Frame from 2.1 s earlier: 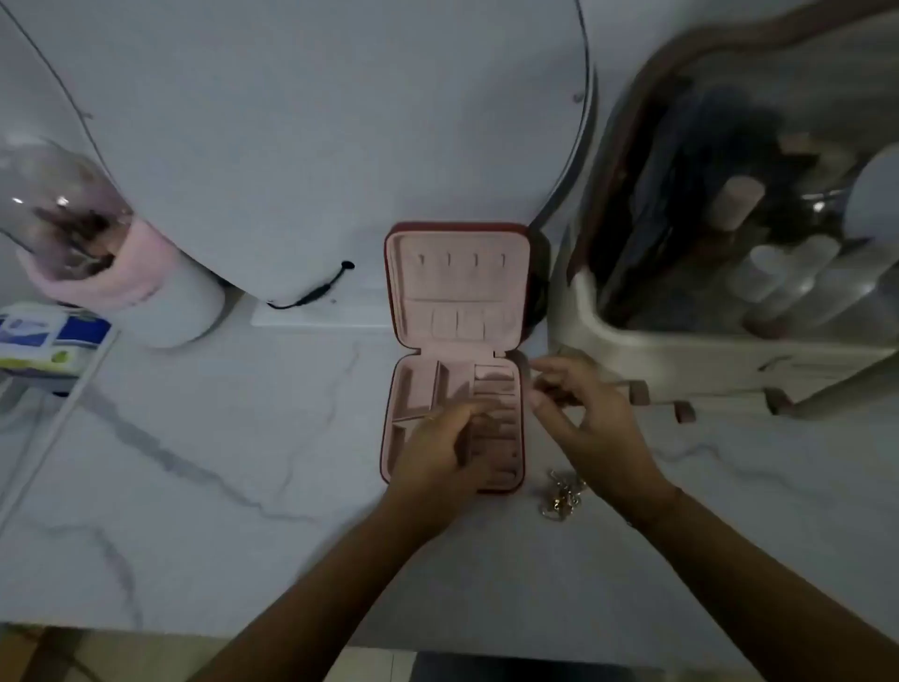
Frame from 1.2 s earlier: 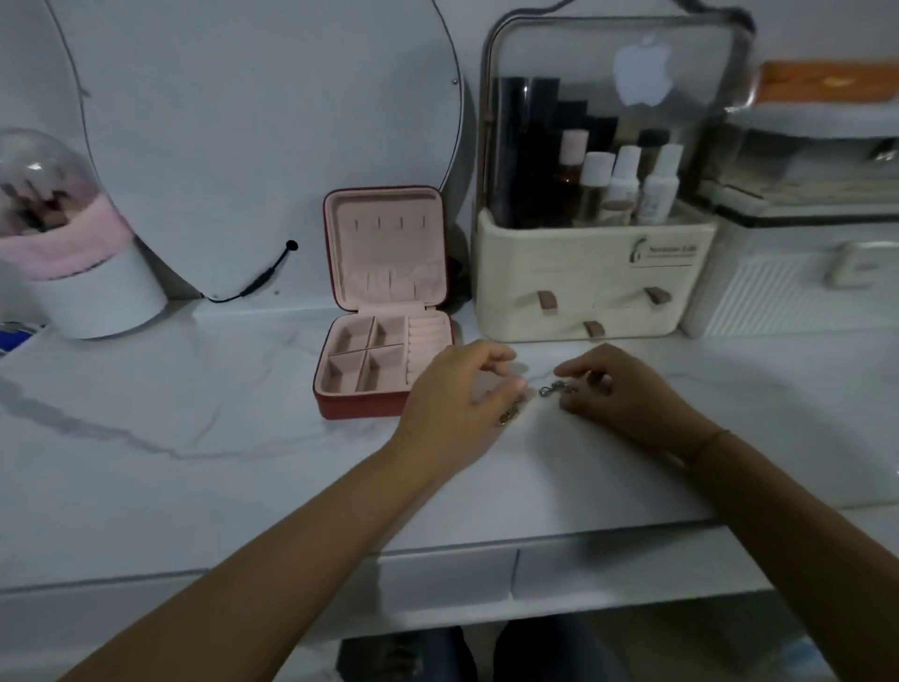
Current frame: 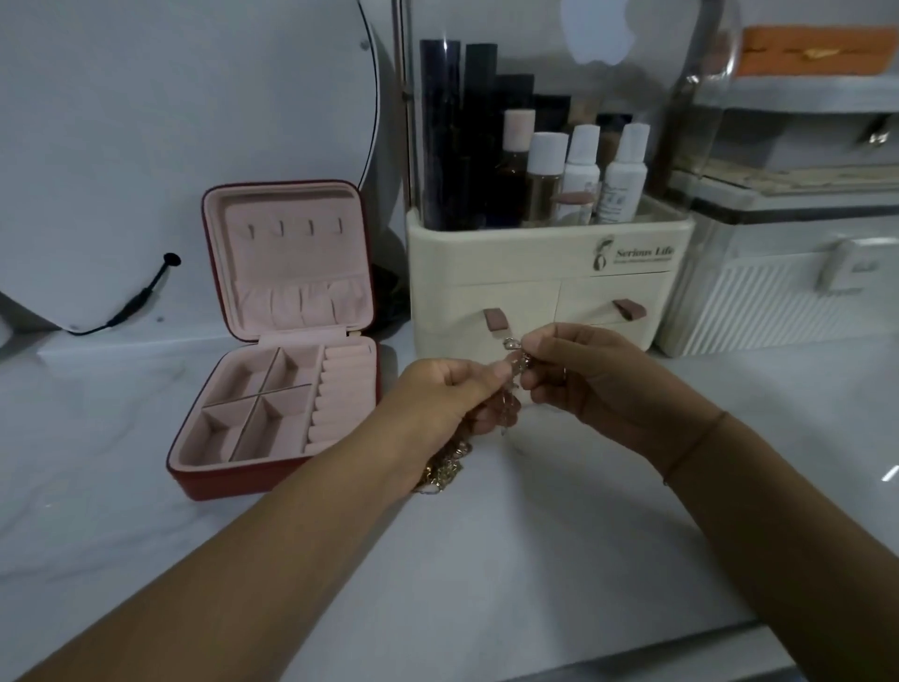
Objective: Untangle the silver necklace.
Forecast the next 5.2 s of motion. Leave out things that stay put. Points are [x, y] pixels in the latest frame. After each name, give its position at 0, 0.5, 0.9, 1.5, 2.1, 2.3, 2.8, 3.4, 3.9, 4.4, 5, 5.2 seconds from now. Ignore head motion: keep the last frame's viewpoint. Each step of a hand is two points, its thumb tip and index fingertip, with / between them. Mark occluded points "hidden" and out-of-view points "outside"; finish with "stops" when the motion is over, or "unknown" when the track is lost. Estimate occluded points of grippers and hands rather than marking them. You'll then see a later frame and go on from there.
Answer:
silver necklace: [515, 366] [517, 382] [521, 384] [503, 382] [499, 390] [497, 387] [503, 371] [503, 360] [515, 350] [526, 366] [518, 386] [499, 365]
left hand: [513, 366]/[515, 392] [518, 389]/[521, 385] [520, 381]/[524, 381] [497, 356]/[514, 382] [507, 369]/[508, 378] [498, 354]/[500, 375] [492, 355]/[497, 359] [459, 317]/[455, 349] [475, 329]/[468, 352] [498, 345]/[494, 357] [516, 357]/[515, 351] [492, 341]/[499, 341]
right hand: [525, 343]/[515, 354] [523, 361]/[502, 336] [528, 354]/[527, 340] [514, 378]/[496, 368] [510, 362]/[509, 360] [512, 358]/[514, 357] [525, 349]/[529, 350] [528, 354]/[506, 351] [542, 326]/[529, 328] [545, 334]/[538, 340] [525, 350]/[506, 353] [510, 355]/[498, 351]

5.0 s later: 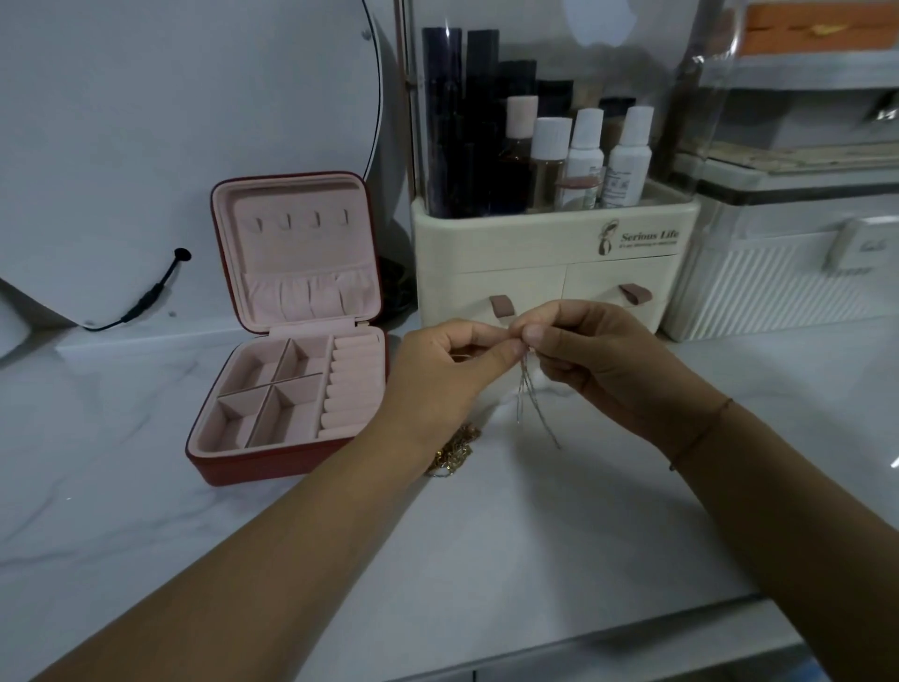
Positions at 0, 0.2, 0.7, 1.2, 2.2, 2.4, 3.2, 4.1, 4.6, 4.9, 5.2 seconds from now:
silver necklace: [525, 370] [506, 350] [508, 356] [511, 366] [516, 342] [516, 340] [533, 333] [524, 363] [512, 367] [516, 348] [508, 370]
left hand: [523, 341]/[522, 336] [499, 327]/[505, 326] [497, 349]/[496, 340] [510, 354]/[523, 358] [483, 319]/[493, 330] [484, 315]/[497, 328] [501, 344]/[505, 327] [506, 337]/[512, 328] [507, 340]/[516, 346] [513, 343]/[525, 352] [512, 336]/[519, 346]
right hand: [532, 334]/[513, 337] [517, 339]/[505, 337] [518, 336]/[519, 361] [530, 323]/[519, 354] [534, 324]/[556, 347] [531, 324]/[559, 350] [568, 285]/[571, 306] [537, 326]/[500, 319] [522, 342]/[503, 322] [548, 320]/[524, 298] [526, 344]/[521, 360]

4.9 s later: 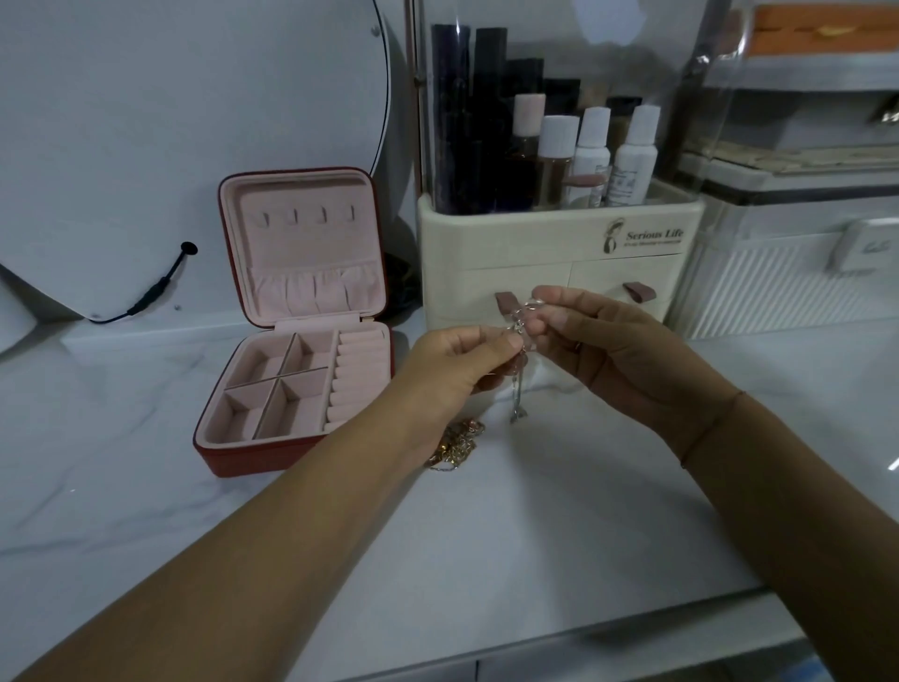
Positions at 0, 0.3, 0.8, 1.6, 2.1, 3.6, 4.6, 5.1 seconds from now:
silver necklace: [521, 345] [514, 366] [519, 371] [531, 345] [525, 358] [534, 317] [514, 353] [498, 351]
left hand: [519, 339]/[531, 349] [517, 332]/[524, 342] [524, 350]/[525, 351] [516, 340]/[525, 363] [529, 346]/[531, 343] [483, 319]/[492, 317] [509, 325]/[525, 333] [502, 320]/[512, 317]
right hand: [554, 317]/[530, 295] [532, 340]/[526, 356] [528, 342]/[525, 367] [543, 323]/[535, 328] [533, 337]/[532, 346] [568, 295]/[578, 306] [525, 346]/[523, 346] [524, 352]/[521, 357]

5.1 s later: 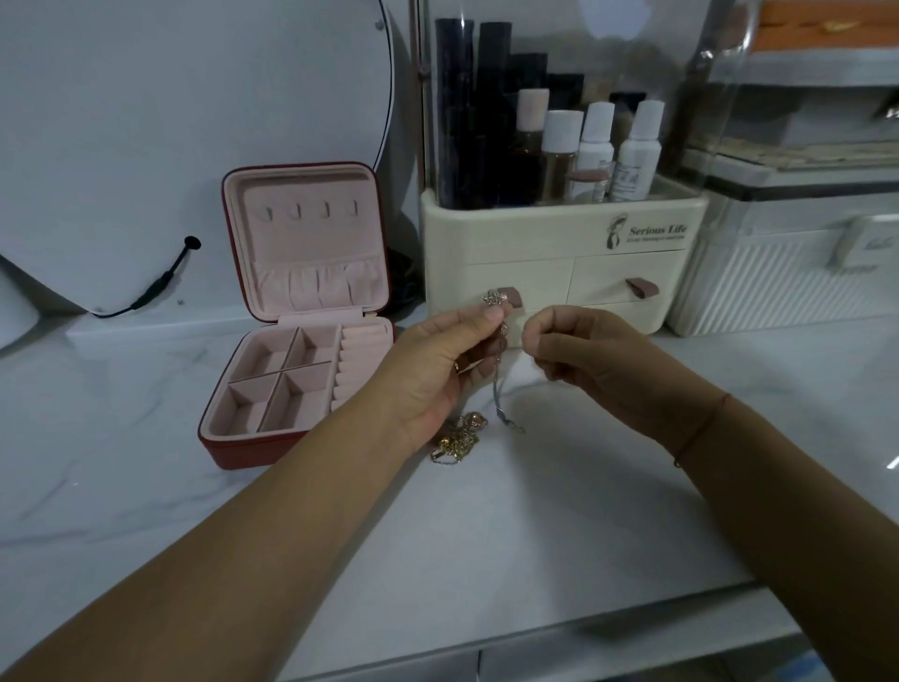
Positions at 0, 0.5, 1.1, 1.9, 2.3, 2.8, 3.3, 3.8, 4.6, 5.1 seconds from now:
silver necklace: [501, 346] [501, 349] [514, 356] [507, 354] [500, 355] [499, 352] [496, 352] [498, 345] [492, 328] [486, 335]
left hand: [505, 315]/[515, 312] [512, 325]/[513, 319] [511, 327]/[511, 323] [501, 323]/[503, 322] [501, 324]/[502, 321] [498, 321]/[497, 319] [499, 318]/[500, 316] [479, 307]/[486, 306] [464, 296]/[472, 301] [474, 301]/[489, 301]
right hand: [527, 347]/[524, 352] [511, 339]/[503, 346] [521, 342]/[504, 347] [508, 342]/[523, 360] [512, 335]/[502, 342] [511, 342]/[508, 348] [503, 341]/[499, 345] [517, 338]/[517, 352] [535, 314]/[562, 331] [531, 303]/[544, 331]

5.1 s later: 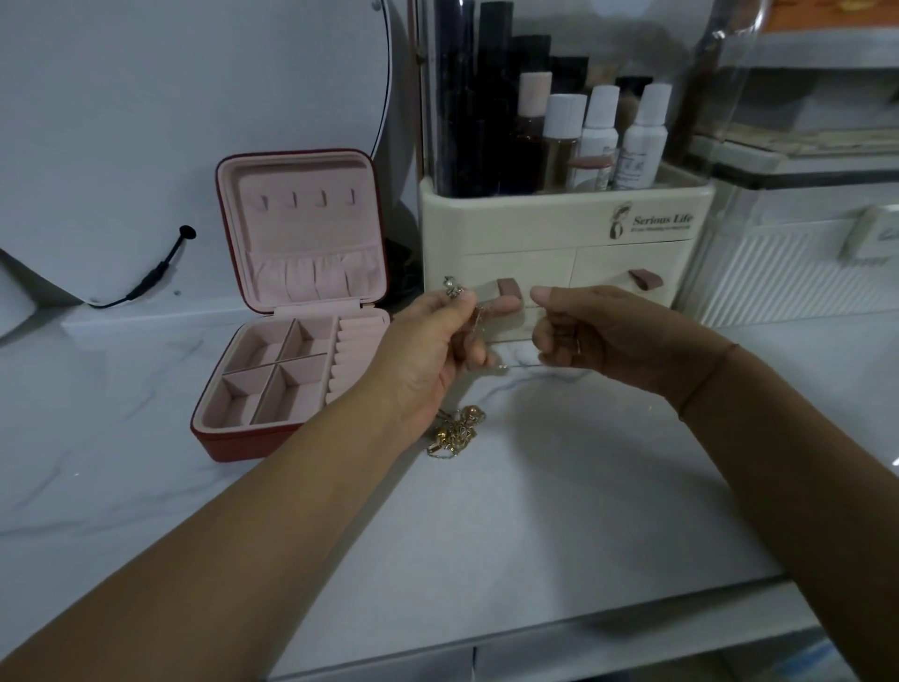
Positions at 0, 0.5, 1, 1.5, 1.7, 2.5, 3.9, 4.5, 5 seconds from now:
silver necklace: [485, 326] [495, 322] [494, 341] [500, 347] [502, 352] [514, 362] [513, 361] [508, 355] [518, 341]
left hand: [473, 292]/[488, 292] [481, 298]/[490, 299] [507, 301]/[506, 306] [511, 311]/[502, 314] [508, 309]/[509, 324] [516, 327]/[514, 328] [515, 324]/[515, 339] [507, 329]/[513, 346] [515, 319]/[521, 342]
right hand: [531, 294]/[544, 323] [545, 296]/[553, 321] [519, 313]/[517, 333] [506, 332]/[495, 327] [511, 326]/[508, 332] [514, 332]/[511, 339] [520, 331]/[533, 341] [508, 328]/[500, 337] [523, 310]/[519, 320]

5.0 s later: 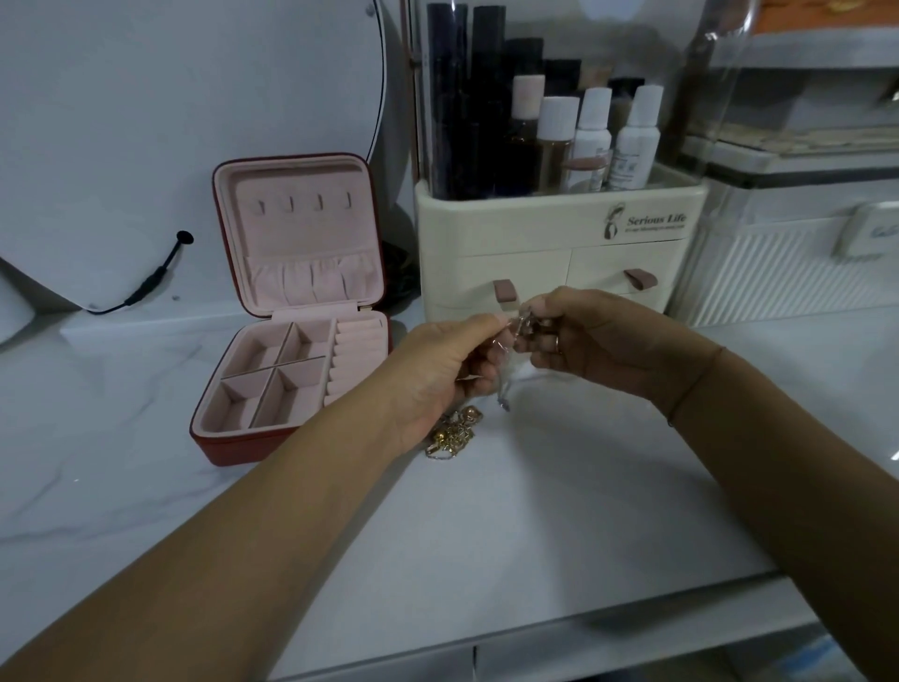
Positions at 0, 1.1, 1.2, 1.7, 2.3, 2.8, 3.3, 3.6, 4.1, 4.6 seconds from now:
silver necklace: [514, 342] [535, 305] [533, 308] [517, 335] [519, 342] [511, 350] [510, 347] [514, 354] stops
left hand: [511, 319]/[518, 342] [492, 305]/[503, 323] [501, 313]/[514, 333] [506, 314]/[514, 315] [514, 324]/[520, 322] [516, 326]/[519, 331] [500, 319]/[516, 328] [517, 333]/[521, 335] [511, 330]/[516, 330] [520, 336]/[523, 331]
right hand: [519, 311]/[515, 321] [555, 273]/[574, 285] [546, 276]/[541, 290] [520, 300]/[522, 306] [522, 305]/[520, 309] [515, 320]/[501, 311] [520, 316]/[500, 314] [521, 319]/[500, 316] [515, 320]/[504, 319] [523, 321]/[508, 315]

